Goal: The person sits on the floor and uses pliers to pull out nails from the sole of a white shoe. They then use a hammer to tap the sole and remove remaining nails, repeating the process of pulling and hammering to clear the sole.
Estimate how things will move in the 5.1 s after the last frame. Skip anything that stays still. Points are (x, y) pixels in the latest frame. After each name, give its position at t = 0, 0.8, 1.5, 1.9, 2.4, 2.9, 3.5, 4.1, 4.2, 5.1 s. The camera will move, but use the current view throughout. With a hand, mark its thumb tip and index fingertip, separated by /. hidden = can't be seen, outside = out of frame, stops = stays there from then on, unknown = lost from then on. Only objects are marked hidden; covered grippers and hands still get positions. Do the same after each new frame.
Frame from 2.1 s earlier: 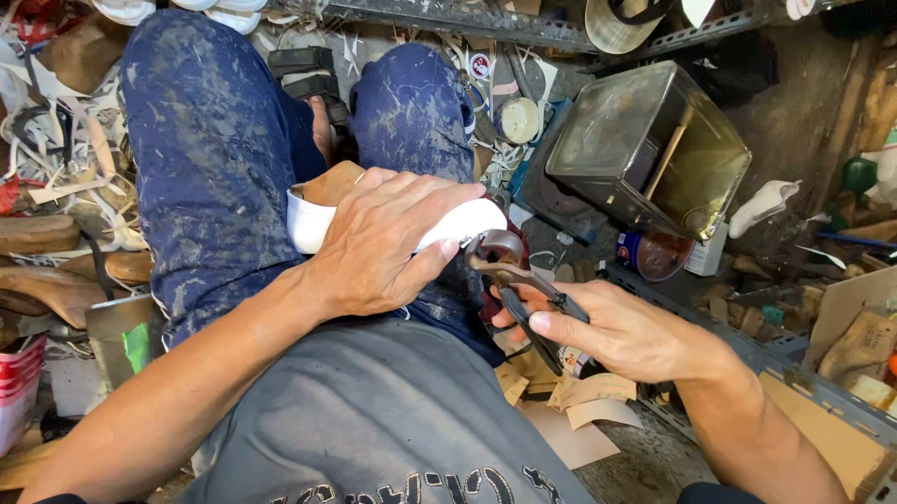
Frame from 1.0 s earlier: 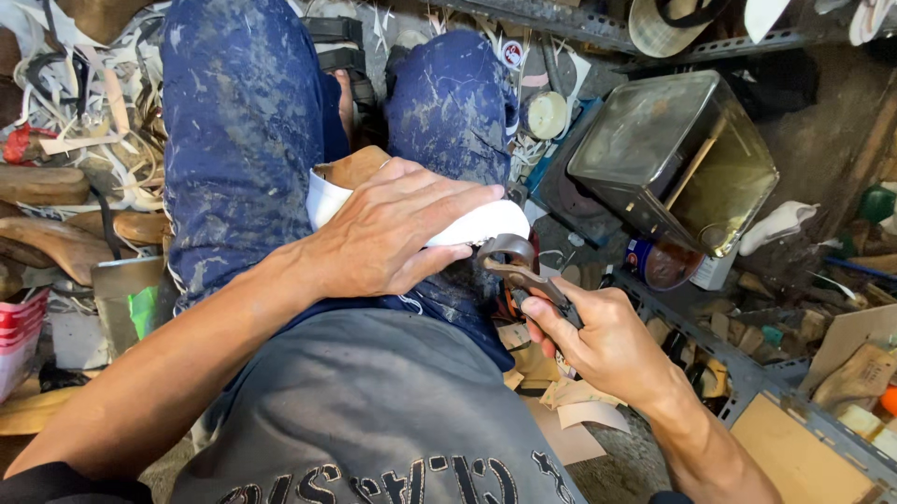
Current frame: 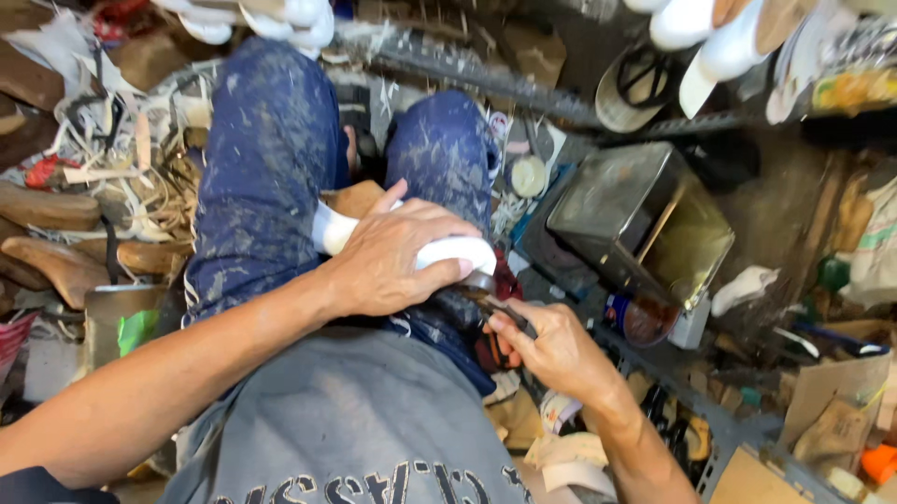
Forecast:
white shoe on a wooden last: (402, 238) (386, 229) (377, 214) (376, 212) (375, 213) (384, 206) (384, 208) stops
metal pincers with black handles: (493, 304) (437, 330) stops
cobbler's hammer with wooden handle: hidden outside outside (582, 11) (582, 11) (582, 11) (582, 11) (582, 11) (582, 11) outside
left hand: (464, 268)/(479, 244) (482, 242)/(468, 220) (472, 231)/(472, 171) (470, 228)/(471, 170) (469, 227)/(468, 167) (474, 231)/(475, 172) (477, 234)/(475, 175) (475, 236)/(474, 174) (474, 234)/(473, 175) (454, 221)/(484, 196)
right hand: (492, 319)/(505, 347) outside outside outside outside (484, 237)/(488, 235) (486, 240)/(491, 241) (480, 241)/(486, 241) (477, 238)/(482, 239) outside

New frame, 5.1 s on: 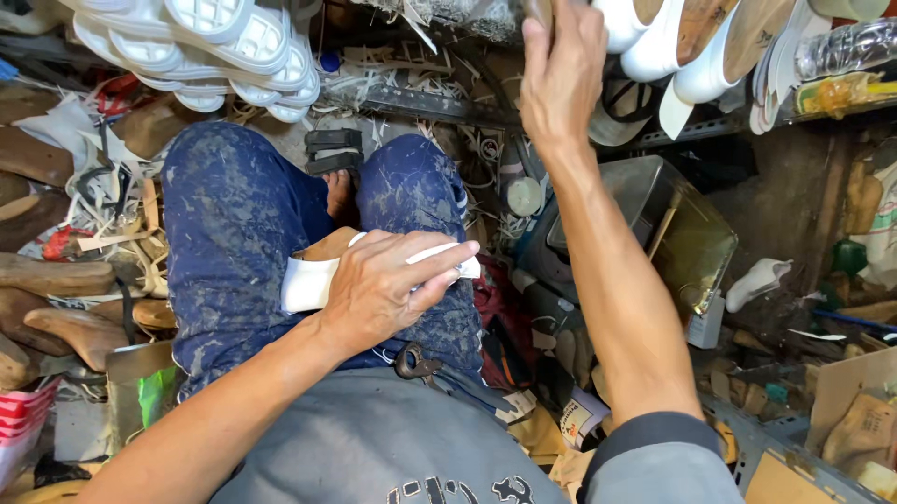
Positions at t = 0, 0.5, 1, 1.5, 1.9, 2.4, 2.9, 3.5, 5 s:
cobbler's hammer with wooden handle: (540, 14) (558, 256) (543, 250) (541, 248) (541, 249) (537, 248) (567, 252) (617, 313) (578, 319)
left hand: (446, 270)/(472, 247) (461, 279)/(456, 211) (459, 277)/(450, 204) (459, 276)/(450, 204) (459, 277)/(450, 205) (457, 275)/(449, 205) (456, 273)/(448, 205) (458, 274)/(444, 210) (458, 285)/(440, 215)
right hand: (536, 22)/outside (491, 277)/(523, 259) (487, 267)/(518, 249) (482, 270)/(515, 251) (482, 271)/(514, 251) (481, 270)/(513, 252) (513, 272)/(524, 249) (587, 329)/(585, 302) (532, 317)/(517, 266)

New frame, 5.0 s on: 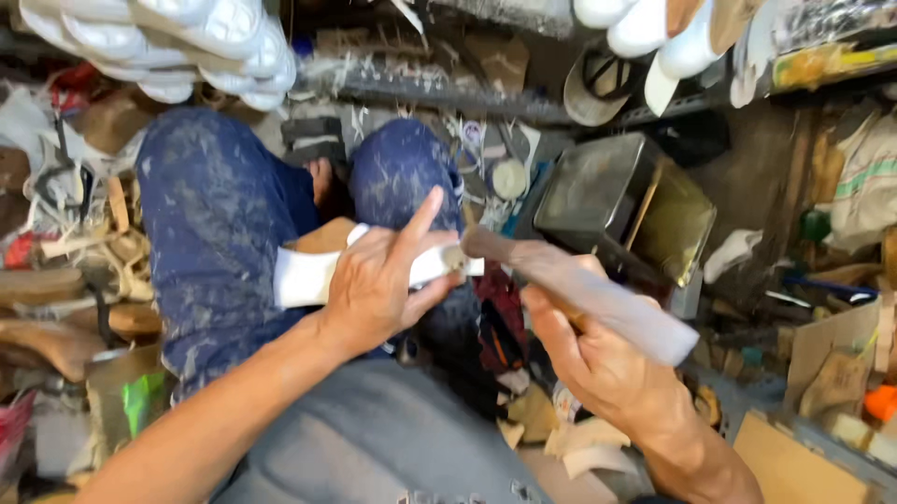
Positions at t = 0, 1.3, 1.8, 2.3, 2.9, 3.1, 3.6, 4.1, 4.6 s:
white shoe on a wooden last: (373, 265) (396, 279) (348, 261) (282, 234) (301, 231) (318, 231) stops
cobbler's hammer with wooden handle: (582, 297) (604, 249) (583, 217) (562, 117) outside stops
left hand: (455, 270)/(436, 199) (448, 299)/(409, 222) (397, 351)/(404, 332) (214, 241)/(297, 172) (232, 204)/(327, 184) (250, 206)/(345, 187) (234, 209)/(337, 179) stops
right hand: (537, 298)/(518, 247) (586, 252)/(577, 268) (584, 233)/(581, 195) unknown

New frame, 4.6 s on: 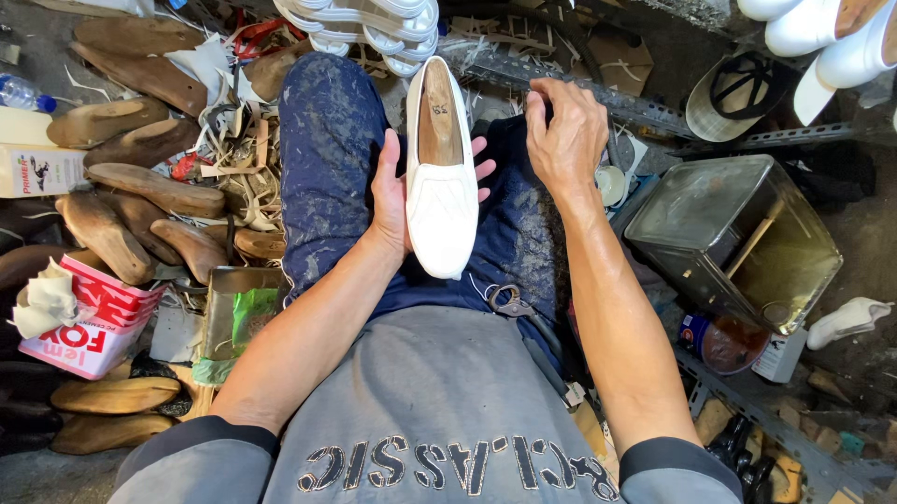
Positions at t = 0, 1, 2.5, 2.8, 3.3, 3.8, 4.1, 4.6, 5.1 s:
white shoe on a wooden last: (440, 171) (446, 178) (436, 165) (440, 177) (483, 162) (473, 145) (483, 146) (448, 125) (498, 135)
metal pincers with black handles: (528, 322) (528, 322) (528, 322) (528, 322) (523, 321) (498, 257) (514, 217) (741, 183) (509, 188)
left hand: (387, 137)/(468, 129) (393, 138)/(483, 136) (388, 130)/(461, 131) (404, 145)/(472, 154) (505, 122)/(502, 71) (445, 131)/(477, 84) (459, 145)/(481, 96) (364, 82)/(394, 51) (466, 128)/(479, 83)
right hand: (535, 96)/(532, 86) (536, 95)/(533, 86) (538, 92)/(534, 83) (569, 99)/(558, 83) (544, 339)/(544, 328) (494, 286)/(493, 314) (524, 245)/(492, 253) (668, 223)/(627, 235) (531, 226)/(494, 224)

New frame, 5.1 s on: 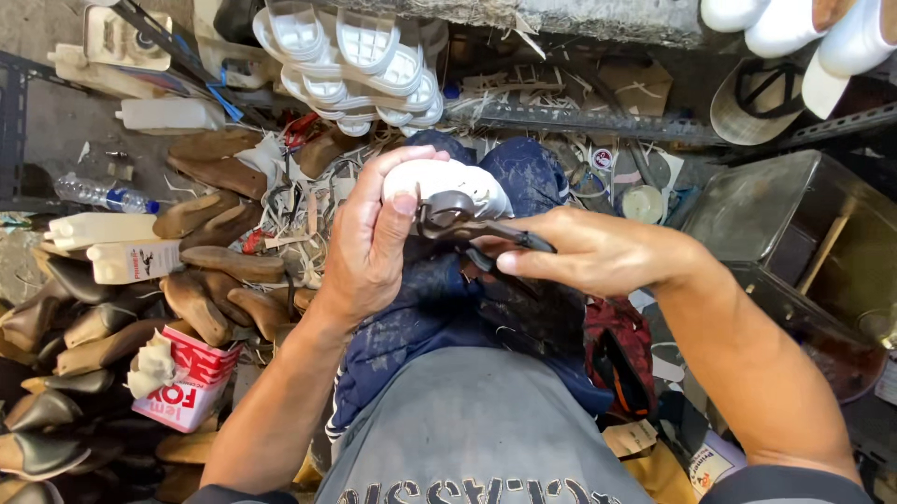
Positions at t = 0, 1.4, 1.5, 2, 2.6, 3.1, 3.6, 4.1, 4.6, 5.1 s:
white shoe on a wooden last: (444, 193) (423, 181) (415, 176) (435, 185) (448, 169) (393, 162) (397, 174) (393, 177) (440, 197) (451, 186)
metal pincers with black handles: (476, 232) (479, 231) (478, 275) (491, 240) (543, 68) (467, 84) (408, 125) (413, 129) (555, 217) (493, 236)
left hand: (405, 195)/(429, 153) (371, 181)/(395, 139) (354, 170)/(368, 125) (410, 193)/(419, 129) (449, 170)/(444, 117) (370, 154)/(355, 103) (306, 145)/(292, 123) (294, 157)/(294, 135) (436, 210)/(407, 150) (412, 202)/(445, 141)
right hand: (504, 264)/(480, 264) (511, 275)/(481, 239) (509, 299)/(479, 264) (488, 269)/(482, 252) (471, 148)/(493, 114) (404, 147)/(423, 120) (371, 170)/(377, 141) (377, 178)/(379, 151) (535, 246)/(522, 221) (517, 271)/(493, 231)

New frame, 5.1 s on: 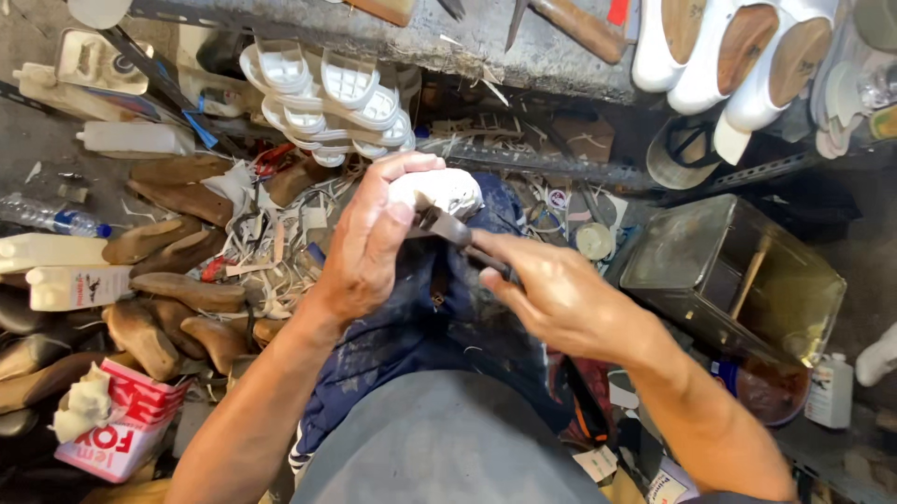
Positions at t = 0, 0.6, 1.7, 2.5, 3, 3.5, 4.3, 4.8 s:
white shoe on a wooden last: (432, 197) (488, 207) (377, 164) (403, 196) (419, 202) (436, 198) (447, 209) (475, 230)
metal pincers with black handles: (467, 244) (555, 256) (454, 73) (394, 133) (529, 218) (468, 263) (488, 262) (538, 296)
left hand: (399, 207)/(427, 160) (500, 238)/(518, 194) (387, 164)/(373, 117) (309, 196)/(321, 166) (405, 213)/(388, 165) (420, 214)/(426, 167) (447, 256)/(443, 196) (451, 285)/(491, 228)
right hand: (487, 277)/(466, 244) (633, 298)/(610, 263) (399, 149)/(415, 120) (349, 189)/(358, 169) (516, 247)/(492, 253) (486, 283)/(462, 290) (509, 285)/(473, 296) (566, 341)/(538, 295)

